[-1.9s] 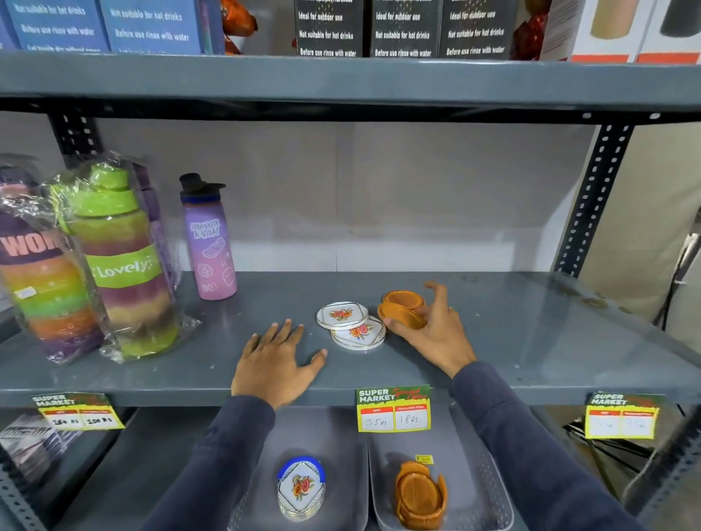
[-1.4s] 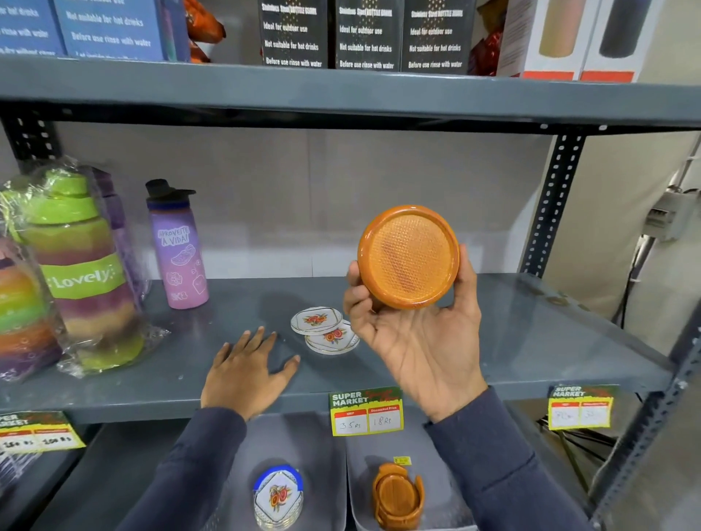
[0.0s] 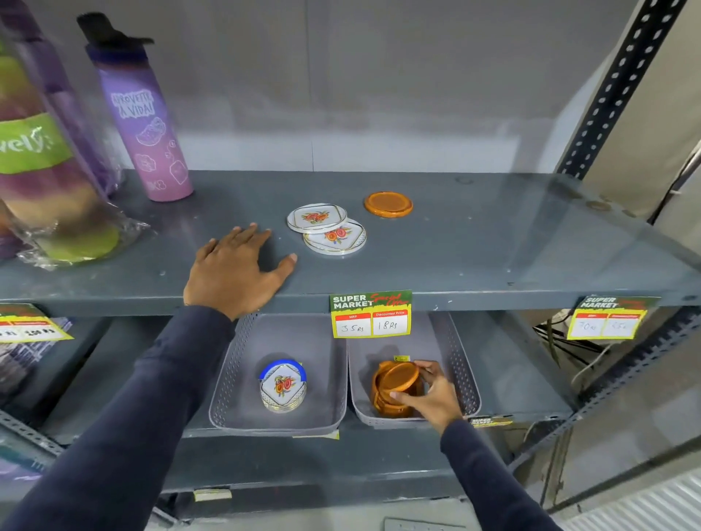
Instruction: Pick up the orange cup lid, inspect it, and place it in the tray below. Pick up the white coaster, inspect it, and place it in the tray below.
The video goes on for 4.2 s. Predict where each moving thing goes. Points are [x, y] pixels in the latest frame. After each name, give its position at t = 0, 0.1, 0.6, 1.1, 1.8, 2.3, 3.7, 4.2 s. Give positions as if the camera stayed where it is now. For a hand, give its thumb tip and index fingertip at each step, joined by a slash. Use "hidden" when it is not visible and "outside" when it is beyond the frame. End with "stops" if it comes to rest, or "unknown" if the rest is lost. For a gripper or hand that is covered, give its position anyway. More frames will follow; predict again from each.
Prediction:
white floral coaster: [317, 218] [317, 218] [317, 218] [317, 218] [299, 188] [279, 164] [278, 384] [254, 377]
left hand: [290, 256]/[267, 227] [291, 256]/[267, 227] [291, 258]/[269, 229] [290, 253]/[267, 223] [288, 253]/[268, 224] [273, 255]/[268, 233] stops
right hand: [389, 402]/[410, 370] [385, 403]/[408, 370] [388, 391]/[397, 368] [304, 202]/[343, 144] [280, 216]/[331, 155] [256, 243]/[370, 150] [270, 406]/[281, 376] [249, 373]/[259, 346]

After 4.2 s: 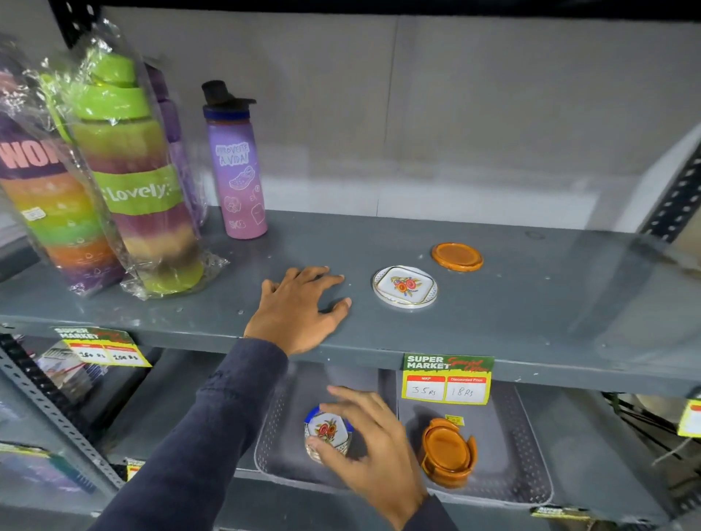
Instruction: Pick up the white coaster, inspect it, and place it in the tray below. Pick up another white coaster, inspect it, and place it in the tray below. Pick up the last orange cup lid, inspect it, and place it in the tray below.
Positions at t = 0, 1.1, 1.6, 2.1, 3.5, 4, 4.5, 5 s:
white floral coaster: [404, 286] [419, 217] [358, 365] [321, 440] [327, 427] stops
orange round cup lid: [457, 256] [457, 256] [457, 256] [457, 256] [457, 256] [457, 256] [452, 240] [562, 181]
right hand: [317, 427]/[328, 398] [370, 279]/[514, 167] [333, 447]/[401, 340] [305, 469]/[322, 427] [317, 439]/[332, 379] [438, 252]/[487, 207] [426, 255]/[475, 209] [456, 256]/[665, 147]

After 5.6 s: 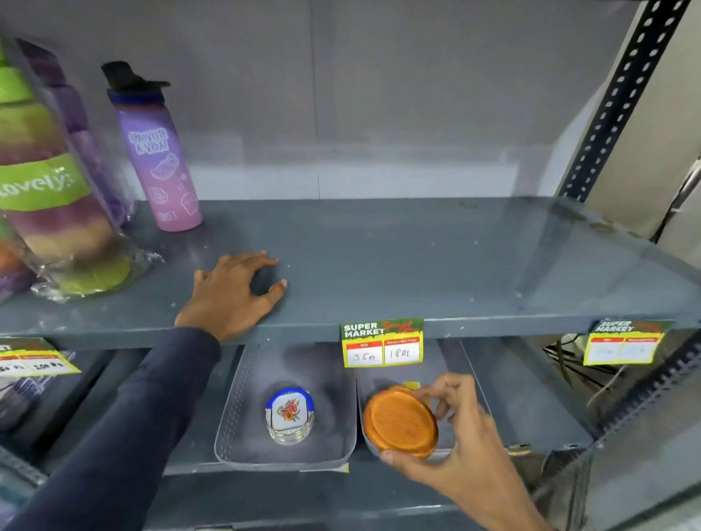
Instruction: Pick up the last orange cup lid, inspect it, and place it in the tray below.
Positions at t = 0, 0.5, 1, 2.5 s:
orange round cup lid: [401, 424] [407, 409] [401, 408] [371, 408]
right hand: [383, 467]/[425, 395] [388, 429]/[421, 394] [381, 434]/[406, 385] [278, 449]/[261, 409]

